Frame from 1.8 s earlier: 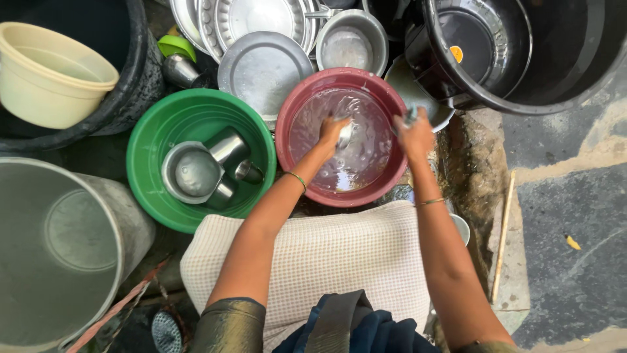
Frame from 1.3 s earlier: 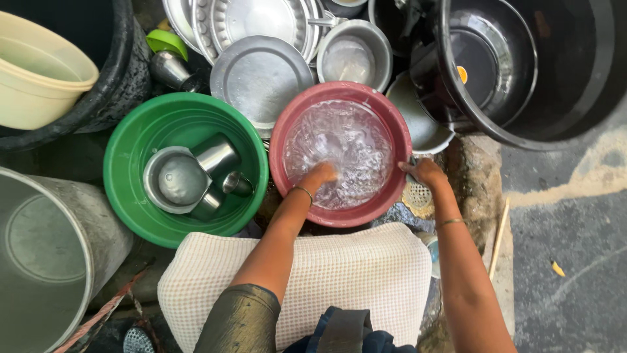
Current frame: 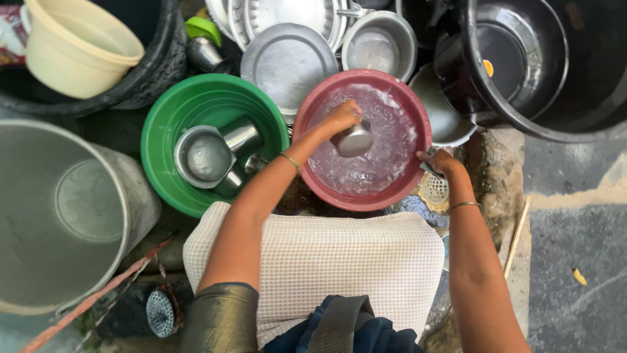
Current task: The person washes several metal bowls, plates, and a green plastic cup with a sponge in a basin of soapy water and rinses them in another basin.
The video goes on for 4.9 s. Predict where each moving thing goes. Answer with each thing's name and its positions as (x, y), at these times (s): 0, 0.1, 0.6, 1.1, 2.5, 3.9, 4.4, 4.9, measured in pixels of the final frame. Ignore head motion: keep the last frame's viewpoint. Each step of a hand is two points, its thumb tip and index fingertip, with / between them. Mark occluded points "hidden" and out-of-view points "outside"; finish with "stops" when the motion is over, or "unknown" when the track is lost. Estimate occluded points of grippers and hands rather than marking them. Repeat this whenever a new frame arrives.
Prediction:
wide steel cup: (353, 138) (326, 129) (194, 135) (191, 123) stops
small steel tumbler: hidden hidden hidden hidden (233, 66) hidden (362, 84) (363, 110)
blue-green sponge: (429, 165) (428, 162) (441, 171) (444, 177) (450, 182) hidden (379, 101) (385, 105)
lime green plastic cup: (203, 28) (203, 28) (203, 28) (203, 28) (196, 59) (218, 52) stops
left hand: (359, 119)/(360, 113) (342, 111)/(343, 111) (229, 89)/(217, 91) (226, 41)/(205, 16) (234, 61)/(222, 54) (347, 65)/(351, 81) (365, 91)/(363, 96) (358, 97)/(360, 97)
right hand: (414, 152)/(425, 167) (412, 153)/(428, 166) (414, 156)/(428, 155) (424, 163)/(438, 168) (428, 166)/(440, 177) (344, 94)/(358, 78) (364, 76)/(359, 78) (374, 98)/(374, 97)

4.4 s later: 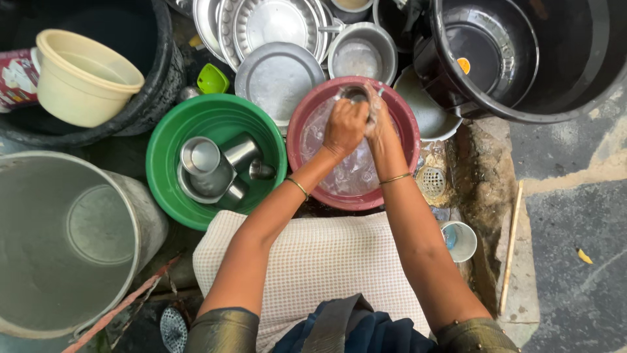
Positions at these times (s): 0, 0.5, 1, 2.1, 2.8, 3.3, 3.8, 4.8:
small steel tumbler: (355, 98) (357, 123) (351, 118) (347, 101) (353, 99) (349, 108) (331, 129) (372, 152)
blue-green sponge: (372, 113) (378, 115) (362, 126) (346, 111) (358, 115) (345, 127) (392, 135) (430, 150)
left hand: (357, 104)/(356, 109) (352, 110)/(354, 110) (353, 111)/(350, 120) (349, 86)/(352, 86) (360, 100)/(357, 85) (359, 103)/(357, 92) (338, 137)/(325, 119) (375, 162)/(378, 145)
right hand: (355, 90)/(350, 92) (367, 109)/(367, 109) (351, 128)/(347, 135) (351, 110)/(347, 102) (354, 107)/(354, 104) (344, 123)/(340, 125) (395, 138)/(392, 133) (417, 151)/(424, 156)

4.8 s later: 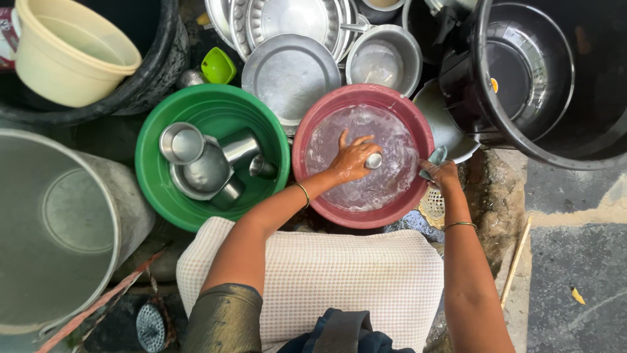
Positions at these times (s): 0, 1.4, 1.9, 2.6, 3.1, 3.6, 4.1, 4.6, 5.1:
small steel tumbler: (372, 160) (216, 123) stops
blue-green sponge: (433, 163) (438, 172) (432, 165) (362, 91) (357, 115) (356, 118) (378, 121) (366, 112) (339, 144)
lime green plastic cup: (218, 67) (222, 64) (253, 54) (351, 76) (357, 92) (353, 105) (343, 102) (347, 118) (348, 121)
left hand: (375, 170)/(380, 152) (241, 60)/(237, 63) (225, 46)/(228, 34) (341, 79)/(357, 77) (348, 94)/(361, 90) (344, 99)/(355, 92) (314, 71)/(326, 76) (350, 105)/(358, 99) (350, 93)/(359, 101)
right hand: (420, 161)/(426, 168) (420, 171)/(427, 176) (420, 165)/(437, 176) (354, 94)/(360, 73) (347, 119)/(347, 100) (339, 125)/(346, 111) (384, 103)/(382, 107) (353, 112)/(350, 106) (335, 155)/(351, 123)

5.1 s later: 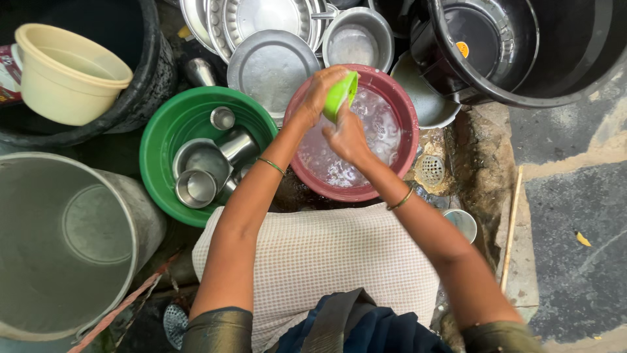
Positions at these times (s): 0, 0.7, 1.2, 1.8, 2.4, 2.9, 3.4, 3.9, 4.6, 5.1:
blue-green sponge: (336, 120) (357, 97) (343, 97) (354, 100) (334, 90) (344, 91) (353, 105) (345, 102) (354, 104) (348, 111)
lime green plastic cup: (341, 95) (358, 85) (341, 84) (356, 88) (343, 82) (352, 80) (361, 93) (349, 87) (359, 93) (355, 100)
left hand: (339, 68)/(349, 75) (348, 65)/(360, 62) (330, 63)/(339, 64) (337, 66)/(348, 66) (331, 60)/(351, 59) (338, 74)/(337, 51) (349, 80)/(364, 66) (343, 73)/(353, 64) (343, 89)/(348, 75) (342, 87)/(356, 83)
right hand: (334, 131)/(345, 98) (346, 100)/(343, 97) (335, 116)/(336, 88) (337, 103)/(343, 93) (333, 103)/(335, 83) (334, 117)/(331, 116) (337, 117)/(338, 104) (332, 121)/(339, 97) (339, 115)/(341, 101) (327, 129)/(333, 104)

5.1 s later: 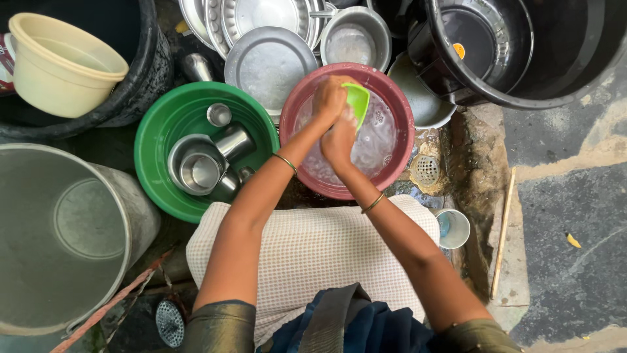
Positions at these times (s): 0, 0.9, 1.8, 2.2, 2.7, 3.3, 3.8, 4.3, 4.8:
blue-green sponge: (349, 114) (336, 125) (360, 95) (380, 86) (370, 85) (424, 186) (447, 229) (455, 224) (455, 224)
lime green plastic cup: (356, 103) (338, 111) (346, 94) (360, 87) (347, 105) (341, 138) (338, 130) (334, 121) (345, 127)
left hand: (343, 90)/(357, 86) (337, 99)/(356, 88) (334, 76)/(347, 93) (364, 95)/(364, 90) (348, 71)/(353, 83) (353, 130)/(349, 130) (336, 166)/(333, 163) (337, 122)/(337, 126) (331, 119)/(322, 116)
right hand: (327, 131)/(334, 107) (325, 143)/(333, 127) (355, 84)/(360, 78) (373, 77)/(370, 72) (355, 73)/(359, 68) (446, 154)/(453, 158) (442, 225)/(449, 215) (343, 115)/(341, 113) (341, 121)/(337, 126)

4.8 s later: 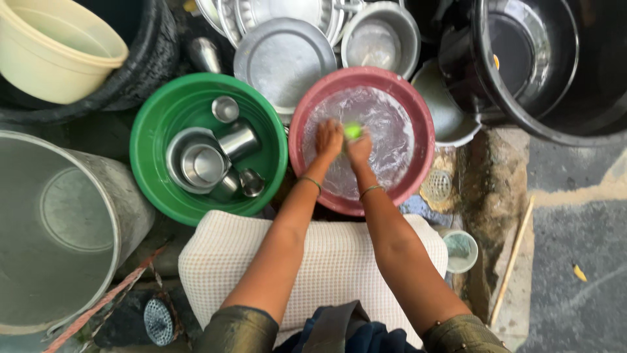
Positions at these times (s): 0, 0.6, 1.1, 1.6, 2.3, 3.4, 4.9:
lime green plastic cup: (352, 130) (347, 146) (360, 140) (368, 152) (252, 162) hidden (252, 190)
left hand: (338, 121)/(329, 116) (354, 126)/(351, 124) (371, 116)/(378, 127) (287, 120)/(299, 113) (241, 176)/(228, 156) (215, 129)/(214, 114) (236, 121)/(228, 104)
right hand: (348, 124)/(344, 128) (360, 117)/(347, 126) (372, 121)/(361, 126) (383, 127)/(374, 135) (256, 167)/(264, 147) (242, 154)/(218, 130) (241, 136)/(244, 119)

